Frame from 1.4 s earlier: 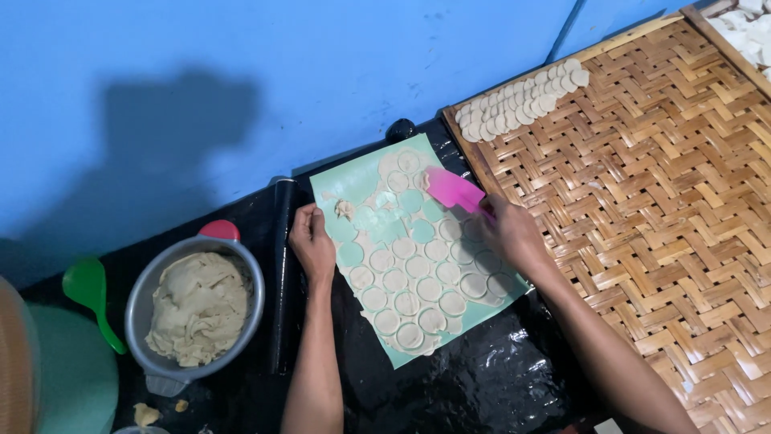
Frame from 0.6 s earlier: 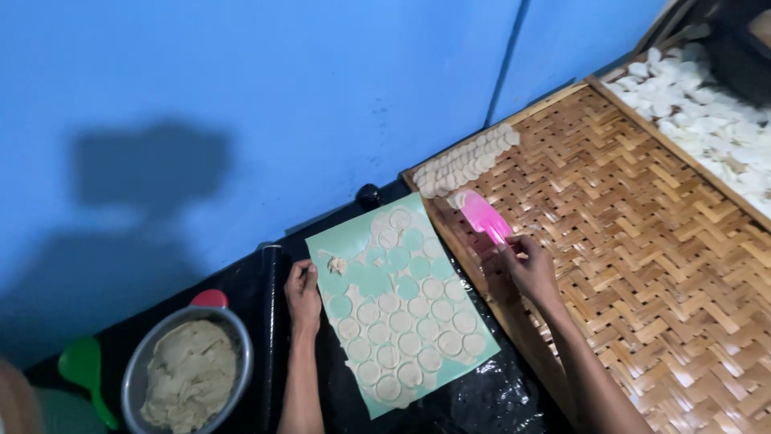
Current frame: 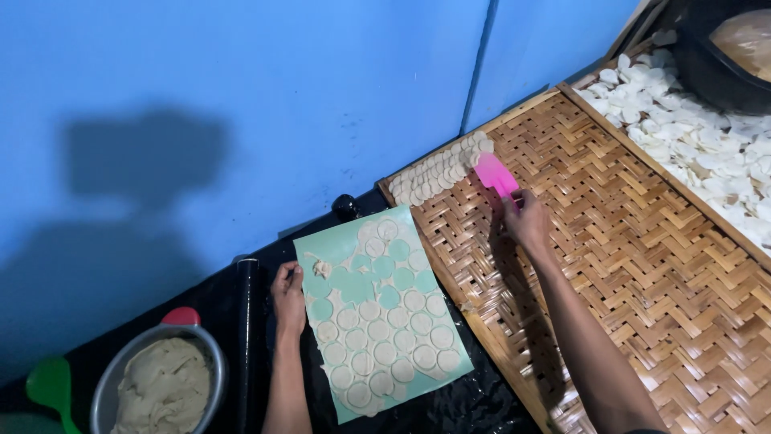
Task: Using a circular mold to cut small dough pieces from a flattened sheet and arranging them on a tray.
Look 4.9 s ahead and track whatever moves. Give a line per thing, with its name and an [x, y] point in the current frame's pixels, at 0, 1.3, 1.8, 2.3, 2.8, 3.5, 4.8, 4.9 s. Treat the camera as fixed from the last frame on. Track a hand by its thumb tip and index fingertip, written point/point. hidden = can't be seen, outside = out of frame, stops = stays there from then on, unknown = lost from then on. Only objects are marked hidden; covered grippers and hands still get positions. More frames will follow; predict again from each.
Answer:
pink spatula: [496, 176] [462, 268] [455, 290] [458, 284] [457, 276] [448, 274] [432, 271] [428, 270]
round dough piece: [418, 260] [418, 260] [418, 260] [418, 260] [418, 260] [418, 260] [402, 258] [399, 256]
left hand: [300, 268]/[305, 265] [301, 266]/[308, 260] [298, 268]/[305, 264] [297, 269]/[301, 264] [298, 272]/[305, 268] [292, 278]/[300, 274] [286, 293]/[293, 287] [287, 291]/[293, 286]
right hand: [505, 198]/[515, 195] [482, 302]/[490, 291] [480, 325]/[486, 313] [480, 315]/[486, 303] [473, 306]/[482, 297] [464, 300]/[474, 295] [450, 296]/[458, 288] [450, 297]/[457, 288]

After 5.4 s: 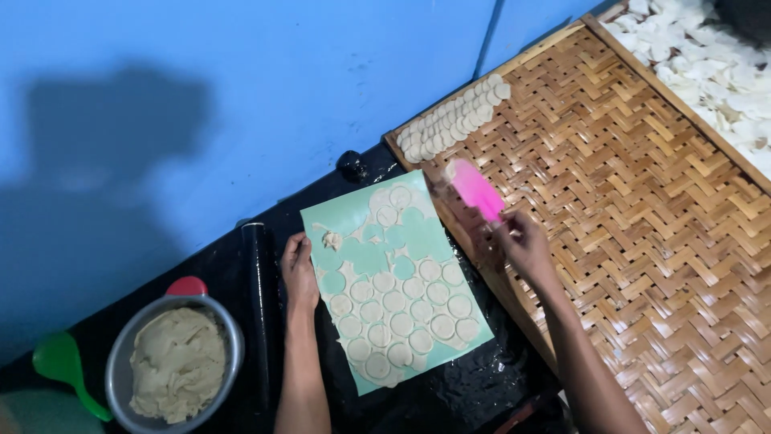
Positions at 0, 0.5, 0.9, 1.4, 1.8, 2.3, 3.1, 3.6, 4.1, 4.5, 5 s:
pink spatula: [478, 192] [520, 114] [525, 120] [501, 149] [430, 220] [440, 216] [418, 223] [419, 222] [509, 154] [524, 112] [533, 113]
round dough piece: [452, 171] [497, 95] [491, 104] [491, 104] [491, 104] [491, 104] [491, 104] [491, 104] [491, 104] hidden hidden
round dough piece: [387, 216] [387, 216] [387, 216] [387, 216] [387, 216] [387, 216] [384, 211] [383, 211] [483, 136] [499, 95] [494, 100]
right hand: [496, 225]/[494, 225] [529, 141]/[538, 140] [537, 141]/[542, 139] [519, 182]/[524, 176] [454, 252]/[460, 239] [461, 248]/[469, 241] [437, 249]/[444, 242] [443, 253]/[443, 249] [521, 187]/[525, 184] [532, 137]/[541, 138] [544, 139]/[556, 137]

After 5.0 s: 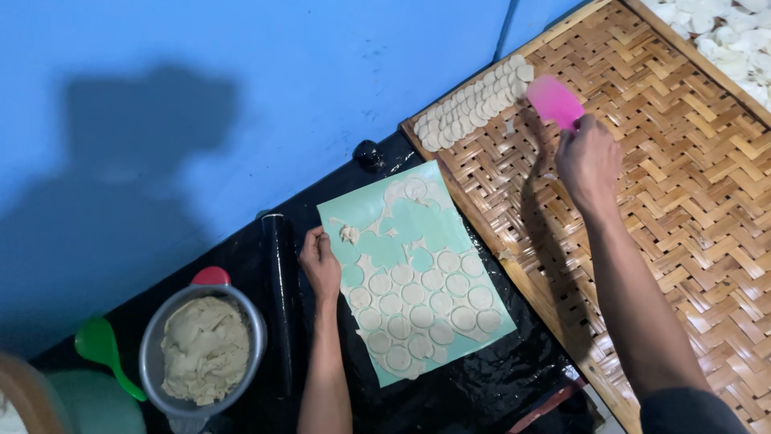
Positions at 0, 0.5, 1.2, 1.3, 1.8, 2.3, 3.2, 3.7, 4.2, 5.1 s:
pink spatula: [557, 102] [452, 204] [458, 204] [453, 203] [443, 204] [476, 181] [558, 100] [478, 188] [480, 216] [430, 208]
round dough piece: [414, 188] [414, 188] [414, 188] [414, 188] [407, 191] [445, 163] [515, 92] stops
left hand: [324, 235]/[328, 228] [318, 237]/[323, 230] [319, 236]/[322, 229] [318, 236]/[323, 229] [318, 237]/[323, 230] [319, 239]/[324, 232] [321, 237]/[325, 231] [317, 239]/[320, 232] [331, 248]/[336, 239] [327, 260]/[332, 252]
right hand: [569, 130]/[582, 128] [475, 230]/[482, 221] [481, 234]/[488, 224] [475, 233]/[482, 225] [464, 232]/[472, 223] [496, 217]/[497, 217] [567, 125]/[579, 124] [503, 219]/[509, 208] [501, 249]/[508, 242] [450, 224]/[459, 222]

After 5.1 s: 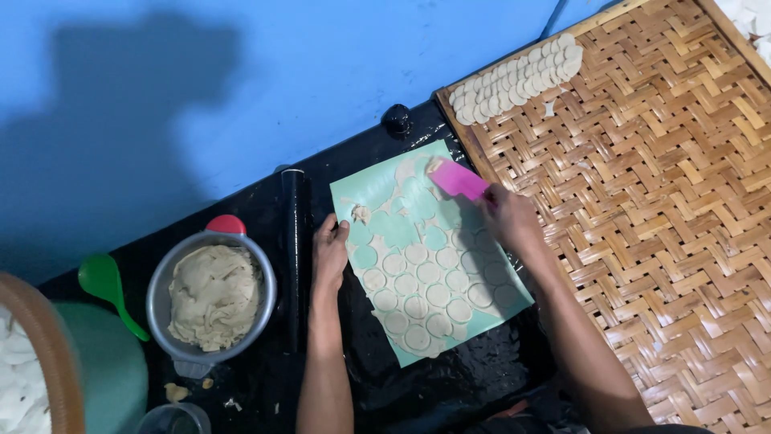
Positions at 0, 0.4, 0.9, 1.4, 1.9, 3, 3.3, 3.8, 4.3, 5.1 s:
pink spatula: [459, 181] [434, 228] [461, 207] [473, 216] [416, 291] [583, 259] [612, 253] [553, 200] [541, 190] [481, 226]
green mat with cut dough sheet: [428, 248] [429, 243] [427, 246] [420, 242] [399, 215] [498, 215] [502, 245] [474, 251] [439, 245] [422, 240]
left hand: [347, 222]/[353, 215] [346, 220]/[350, 211] [347, 221]/[353, 214] [337, 229]/[342, 222] [309, 235]/[311, 220] [468, 312]/[463, 281] [385, 252]/[411, 245] [386, 261]/[410, 244] [390, 268]/[394, 252] [382, 265]/[383, 247]
right hand: [479, 200]/[487, 198] [466, 260]/[452, 240] [492, 236]/[493, 228] [487, 263]/[490, 252] [438, 322]/[436, 319] [509, 279]/[536, 277] [536, 300]/[567, 288] [544, 266]/[556, 239] [530, 246]/[540, 243] [497, 264]/[508, 263]

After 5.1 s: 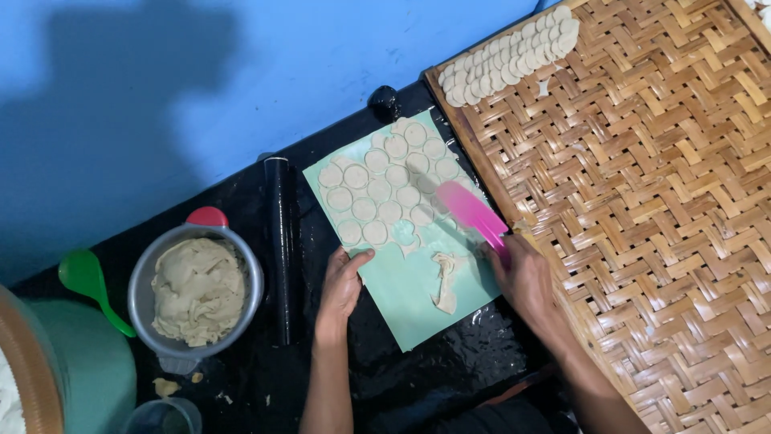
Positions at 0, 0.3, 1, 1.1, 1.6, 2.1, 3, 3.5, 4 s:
pink spatula: [472, 212] [482, 214] [460, 206] [446, 208] [413, 228] [408, 223] [409, 223] [412, 248] [403, 217]
round dough piece: [375, 233] [375, 233] [375, 233] [375, 233] [375, 233] [375, 233] [376, 214] [375, 248] [365, 220]
left hand: [371, 252]/[373, 233] [370, 250]/[369, 231] [371, 249]/[370, 230] [372, 248]/[371, 230] [377, 260]/[368, 227] [379, 271]/[357, 224] [378, 264]/[362, 230] stops
right hand: [488, 250]/[499, 250] [484, 264]/[508, 252] [483, 256]/[489, 248] [469, 260]/[474, 245] [449, 266]/[452, 252] [443, 259]/[441, 243] [443, 256]/[440, 256] [455, 270]/[452, 277] [437, 241]/[440, 235]

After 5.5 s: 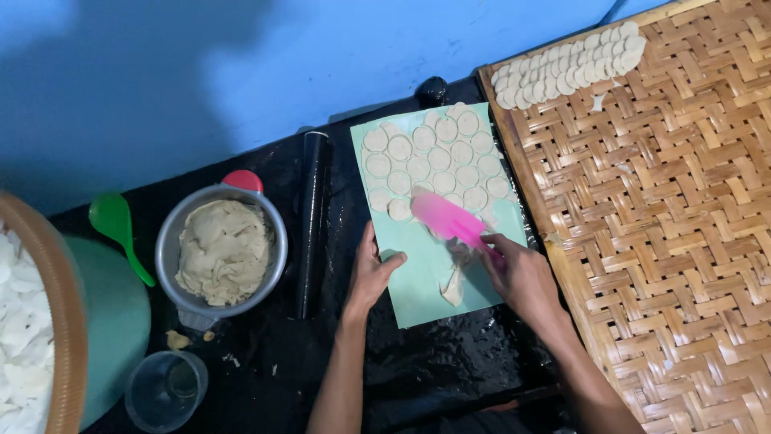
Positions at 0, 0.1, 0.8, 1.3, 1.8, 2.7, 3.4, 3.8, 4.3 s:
pink spatula: [448, 219] [446, 213] [434, 221] [529, 161] [545, 135] [430, 208] [414, 206] [452, 196] [552, 137]
round dough piece: [400, 209] [400, 209] [399, 214] [504, 135] [515, 112] stops
round dough piece: [379, 200] [379, 200] [379, 200] [379, 200] [379, 200] [379, 200] [383, 200] [427, 173] [533, 112]
left hand: [405, 255]/[394, 218] [405, 255]/[394, 218] [406, 257]/[395, 219] [409, 256]/[399, 218] [409, 256]/[398, 218] [401, 252]/[376, 216] [404, 252]/[383, 223] stops
right hand: [484, 254]/[485, 239] [479, 250]/[482, 236] [466, 252]/[463, 250] [539, 203]/[534, 205] [553, 167]/[561, 165] [458, 243]/[461, 230] [442, 237]/[444, 227] [479, 237]/[474, 231] [560, 173]/[563, 171]

